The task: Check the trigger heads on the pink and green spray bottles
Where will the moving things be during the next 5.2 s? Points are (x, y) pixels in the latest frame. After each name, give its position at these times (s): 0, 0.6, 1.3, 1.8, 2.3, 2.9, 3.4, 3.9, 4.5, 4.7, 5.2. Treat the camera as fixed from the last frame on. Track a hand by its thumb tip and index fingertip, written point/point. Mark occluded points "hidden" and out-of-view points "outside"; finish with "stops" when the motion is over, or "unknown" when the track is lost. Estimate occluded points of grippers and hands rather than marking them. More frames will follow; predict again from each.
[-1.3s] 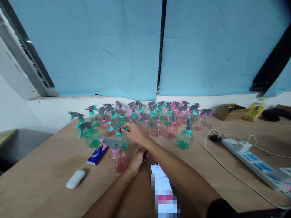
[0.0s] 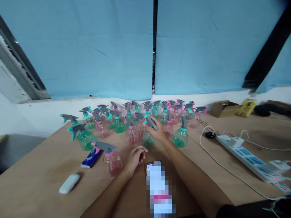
green spray bottle: (148, 134) (150, 142) (150, 142) (151, 143) (150, 142) (149, 142) (138, 146) (131, 147) (126, 146) (122, 144) (122, 144)
pink spray bottle: (133, 134) (133, 134) (133, 134) (133, 134) (133, 134) (133, 134) (133, 134) (133, 134) (133, 134) (130, 132) (141, 133)
left hand: (144, 149)/(146, 153) (144, 149)/(146, 152) (144, 149)/(147, 152) (145, 149)/(147, 153) (144, 150)/(147, 153) (146, 150)/(149, 153) (153, 160)/(153, 165) (149, 158)/(151, 161) (146, 149)/(146, 150) (143, 148)/(140, 149) (145, 148)/(139, 153)
right hand: (146, 126)/(146, 121) (146, 135)/(143, 136) (147, 136)/(142, 136) (147, 136)/(142, 136) (146, 135)/(142, 136) (146, 135)/(145, 139) (136, 145)/(137, 142) (130, 146)/(132, 140) (136, 137)/(133, 134) (131, 135)/(126, 129) (140, 131)/(143, 130)

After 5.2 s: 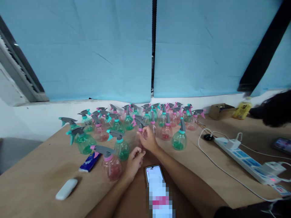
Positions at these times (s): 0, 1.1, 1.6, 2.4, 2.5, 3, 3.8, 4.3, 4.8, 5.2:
pink spray bottle: (141, 136) (154, 145) (154, 145) (154, 145) (154, 145) (151, 143) (140, 137) (132, 135) stops
left hand: (145, 151)/(139, 156) (145, 150)/(139, 155) (145, 151)/(139, 154) (145, 151)/(139, 155) (145, 151)/(140, 155) (146, 151)/(140, 155) (145, 151)/(140, 154) (141, 148)/(138, 144) (142, 148)/(135, 141) (141, 148)/(135, 141)
right hand: (140, 133)/(142, 133) (148, 138)/(144, 139) (147, 139)/(145, 139) (147, 139)/(144, 139) (147, 139)/(145, 140) (144, 135)/(143, 132) (140, 141)/(140, 132) (139, 142)/(138, 134) (142, 119)/(143, 115) (140, 120)/(141, 121)

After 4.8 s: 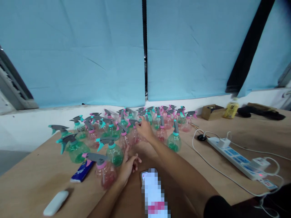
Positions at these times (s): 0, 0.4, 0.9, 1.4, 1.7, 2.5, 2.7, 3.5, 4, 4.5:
pink spray bottle: (135, 133) (137, 136) (152, 144) (154, 147) (154, 149) (153, 150) (152, 150) (152, 150) (150, 145) (145, 140)
left hand: (137, 153)/(130, 146) (136, 153)/(130, 146) (137, 156)/(133, 153) (138, 157)/(133, 156) (141, 158)/(139, 160) (141, 158)/(140, 159) (141, 158)/(140, 159) (141, 158)/(140, 160) (141, 157)/(143, 156) (141, 154)/(140, 150)
right hand: (137, 123)/(137, 119) (134, 124)/(136, 126) (146, 131)/(147, 131) (148, 140)/(143, 137) (147, 142)/(140, 140) (146, 143)/(142, 143) (146, 143)/(140, 142) (145, 143)/(140, 142) (144, 140)/(143, 131) (145, 144)/(145, 135)

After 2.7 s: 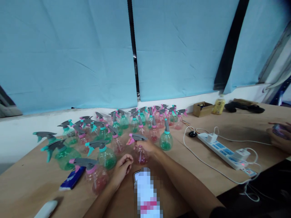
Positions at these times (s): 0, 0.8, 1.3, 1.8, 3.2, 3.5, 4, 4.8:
pink spray bottle: (142, 151) (141, 151) (140, 146) (136, 142) (130, 136) stops
pink spray bottle: (141, 130) (141, 130) (141, 130) (141, 130) (144, 130) (143, 131) (146, 141) (142, 149)
left hand: (133, 160)/(132, 162) (133, 161)/(132, 162) (133, 159)/(135, 158) (133, 156)/(133, 152) (135, 148)/(134, 142) (135, 148)/(135, 143) (135, 148)/(134, 143) (133, 149)/(134, 148)
right hand: (137, 145)/(131, 144) (136, 145)/(131, 144) (136, 142)/(134, 133) (137, 146)/(137, 137) (142, 133)/(146, 123) (139, 126)/(143, 117) (140, 134)/(138, 131) (137, 142)/(135, 143)

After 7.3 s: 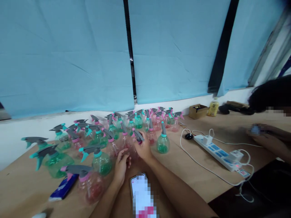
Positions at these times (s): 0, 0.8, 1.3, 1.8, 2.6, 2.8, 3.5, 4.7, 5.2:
pink spray bottle: (140, 144) (140, 138) (139, 139) (140, 138) (135, 136) stops
pink spray bottle: (151, 135) (151, 135) (151, 135) (151, 135) (151, 135) (151, 135) (150, 136) (142, 153) (142, 153)
left hand: (129, 154)/(127, 149) (131, 153)/(131, 149) (132, 153)/(132, 149) (132, 153)/(132, 149) (132, 154)/(133, 151) (132, 154)/(133, 151) (133, 155)/(134, 152) (130, 153)/(131, 154) (128, 153)/(129, 153)
right hand: (136, 141)/(136, 134) (138, 140)/(141, 130) (139, 139)/(140, 130) (141, 145)/(141, 132) (143, 148)/(139, 144) (146, 144)/(141, 138) (145, 138)/(153, 126) (136, 147)/(131, 145) (136, 147)/(132, 146)

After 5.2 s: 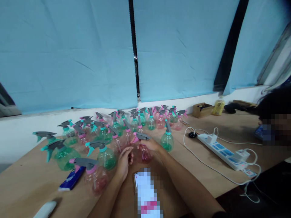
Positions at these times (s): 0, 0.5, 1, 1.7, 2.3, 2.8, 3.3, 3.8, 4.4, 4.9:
pink spray bottle: (145, 150) (144, 150) (144, 150) (142, 151) (150, 134) (152, 131) stops
green spray bottle: (167, 140) (167, 140) (167, 140) (167, 140) (167, 140) (167, 140) (167, 139) (159, 146) (146, 152) (145, 153)
right hand: (140, 143)/(135, 142) (140, 144)/(136, 143) (140, 144)/(137, 143) (137, 143)/(135, 143) (147, 137)/(152, 127) (149, 138)/(154, 126) (159, 134)/(164, 124) (155, 135)/(154, 133) (142, 145)/(137, 144) (141, 145)/(137, 144)

